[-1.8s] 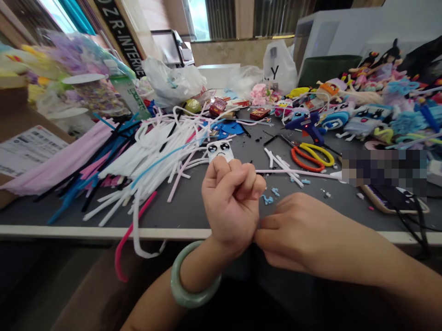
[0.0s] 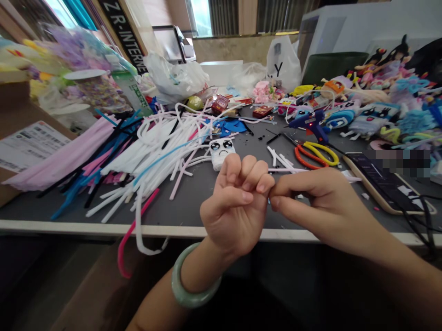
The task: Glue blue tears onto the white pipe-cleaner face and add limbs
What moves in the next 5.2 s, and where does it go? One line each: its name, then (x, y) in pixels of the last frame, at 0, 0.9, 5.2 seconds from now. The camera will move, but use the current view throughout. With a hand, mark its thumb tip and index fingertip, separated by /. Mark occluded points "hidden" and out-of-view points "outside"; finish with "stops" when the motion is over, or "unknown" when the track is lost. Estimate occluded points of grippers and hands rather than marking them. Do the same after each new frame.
left hand: (255, 198)/(227, 187) (268, 207)/(229, 186) unknown
right hand: (276, 201)/(286, 220) (277, 207)/(292, 228) (267, 189)/(273, 201)

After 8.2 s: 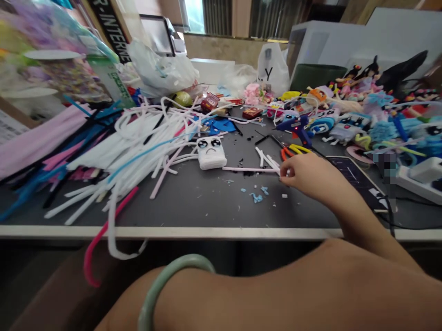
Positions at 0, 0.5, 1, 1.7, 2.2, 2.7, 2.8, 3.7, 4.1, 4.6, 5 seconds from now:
short white pipe cleaner: (270, 162) (270, 162) (270, 162) (267, 160) (266, 148) (263, 136) (261, 134) (276, 116) (277, 115) (266, 111) (257, 100)
right hand: (285, 177)/(283, 180) (287, 177)/(284, 180) (283, 167)/(284, 173) (260, 156)/(266, 151) (262, 141)/(264, 144) (260, 136)/(257, 131) (259, 139)/(256, 130) (274, 110)/(275, 111) (258, 123)/(262, 124) (306, 99)/(300, 107) (259, 142)/(265, 144)

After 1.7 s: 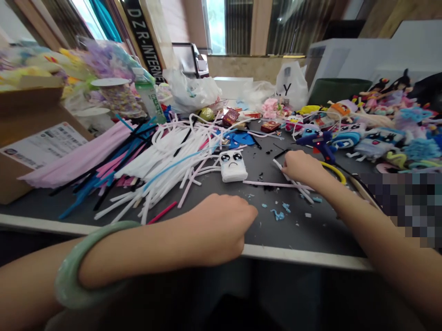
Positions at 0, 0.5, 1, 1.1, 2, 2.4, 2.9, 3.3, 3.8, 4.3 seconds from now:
short white pipe cleaner: (287, 175) (288, 162) (285, 151) (283, 149) (301, 134) (302, 133) (290, 129) (281, 118) stops
left hand: (233, 226)/(238, 234) (241, 161)/(244, 165) (266, 145)/(260, 146) (266, 149)/(259, 149) (288, 151)/(286, 152) (286, 151)/(284, 152) (275, 146)/(272, 145) (270, 136)/(268, 133) stops
right hand: (280, 170)/(286, 165) (284, 155)/(285, 158) (281, 151)/(279, 147) (281, 153)/(278, 145) (298, 129)/(300, 129) (282, 140)/(285, 141) (332, 117)/(326, 124) (281, 157)/(287, 160) (288, 155)/(275, 142) (285, 153)/(284, 150)

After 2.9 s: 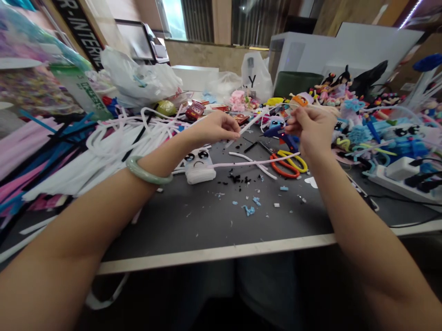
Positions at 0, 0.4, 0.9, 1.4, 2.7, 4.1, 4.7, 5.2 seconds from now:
short white pipe cleaner: (253, 121) (243, 110) (241, 108) (241, 111) (236, 107) (245, 121) (270, 166) (281, 162)
left hand: (240, 140)/(238, 139) (235, 129)/(232, 127) (233, 128)/(229, 124) (232, 128)/(229, 126) (230, 124)/(224, 121) (233, 136)/(229, 135) (248, 170)/(248, 173) (249, 162)/(243, 166)
right hand: (291, 109)/(286, 116) (249, 151)/(254, 153) (255, 148)/(241, 136) (252, 146)/(250, 143) (362, 226)/(366, 230) (314, 198)/(313, 200) (262, 164)/(259, 160) (283, 153)/(274, 159)

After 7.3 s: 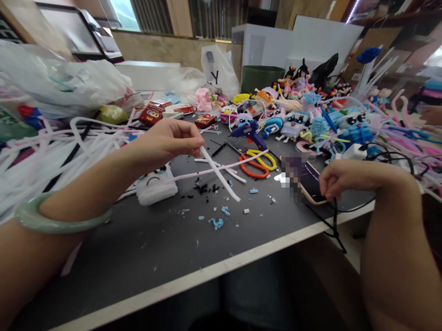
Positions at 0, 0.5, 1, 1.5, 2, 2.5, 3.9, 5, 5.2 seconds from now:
short white pipe cleaner: (219, 173) (219, 175) (218, 174) (215, 175) (217, 188) (232, 187) (231, 197) (217, 189) (218, 189)
left hand: (209, 149)/(199, 147) (209, 148)/(198, 148) (209, 148)/(198, 148) (208, 148)/(197, 149) (214, 156)/(204, 158) (228, 167)/(219, 168) (225, 176)/(229, 180) (216, 162)/(211, 163) (217, 162)/(206, 162)
right hand: (331, 194)/(328, 199) (318, 169)/(313, 170) (317, 166)/(311, 169) (319, 160)/(312, 162) (242, 184)/(241, 180) (228, 192)/(234, 201) (227, 201)/(242, 218) (228, 207)/(251, 212) (226, 208)/(249, 215)

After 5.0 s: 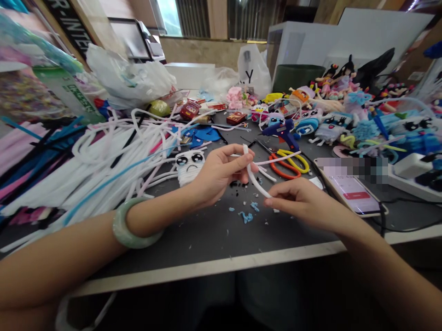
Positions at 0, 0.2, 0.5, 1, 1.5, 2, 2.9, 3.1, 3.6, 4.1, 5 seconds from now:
short white pipe cleaner: (255, 183) (255, 183) (253, 184) (249, 187) (236, 193) (234, 188) (238, 190) (239, 192) (245, 196) (251, 204) (250, 207)
left hand: (262, 155)/(251, 157) (263, 155)/(246, 155) (262, 156)/(245, 156) (262, 162)/(253, 164) (261, 161)/(249, 164) (261, 154)/(246, 159) (262, 157)/(247, 163) (261, 158)/(249, 162) (264, 159)/(249, 163) (267, 166)/(252, 165) (268, 169)/(252, 169)
right hand: (262, 203)/(286, 212) (261, 203)/(283, 214) (258, 207)/(270, 221) (261, 204)/(275, 217) (281, 168)/(299, 204) (296, 151)/(257, 167) (292, 152)/(251, 172) (293, 153)/(249, 173) (276, 167)/(247, 188) (267, 235)/(256, 233) (243, 245)/(258, 158)

